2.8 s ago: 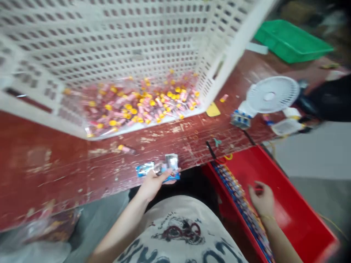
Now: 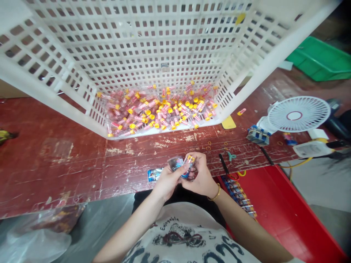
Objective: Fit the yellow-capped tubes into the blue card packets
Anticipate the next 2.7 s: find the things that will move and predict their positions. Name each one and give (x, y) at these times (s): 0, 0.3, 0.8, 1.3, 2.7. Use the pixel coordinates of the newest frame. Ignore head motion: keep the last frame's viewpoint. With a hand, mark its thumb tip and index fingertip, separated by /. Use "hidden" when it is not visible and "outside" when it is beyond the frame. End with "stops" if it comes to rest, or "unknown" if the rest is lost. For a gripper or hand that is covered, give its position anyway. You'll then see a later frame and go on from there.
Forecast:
stack of blue card packets: (177, 165) (177, 165) (180, 166) (195, 170) (185, 171)
yellow-capped pink tube: (188, 162) (188, 163) (197, 163) (265, 227) hidden
blue card packet: (186, 169) (187, 169) (191, 168) (265, 232) hidden
left hand: (190, 165)/(191, 164) (190, 165)/(191, 165) (188, 158)/(192, 163) (203, 170)/(202, 166) (195, 175)/(190, 173)
right hand: (183, 179)/(189, 158) (184, 179)/(190, 158) (205, 162)/(207, 161) (265, 217)/(266, 222) (209, 155)/(209, 153)

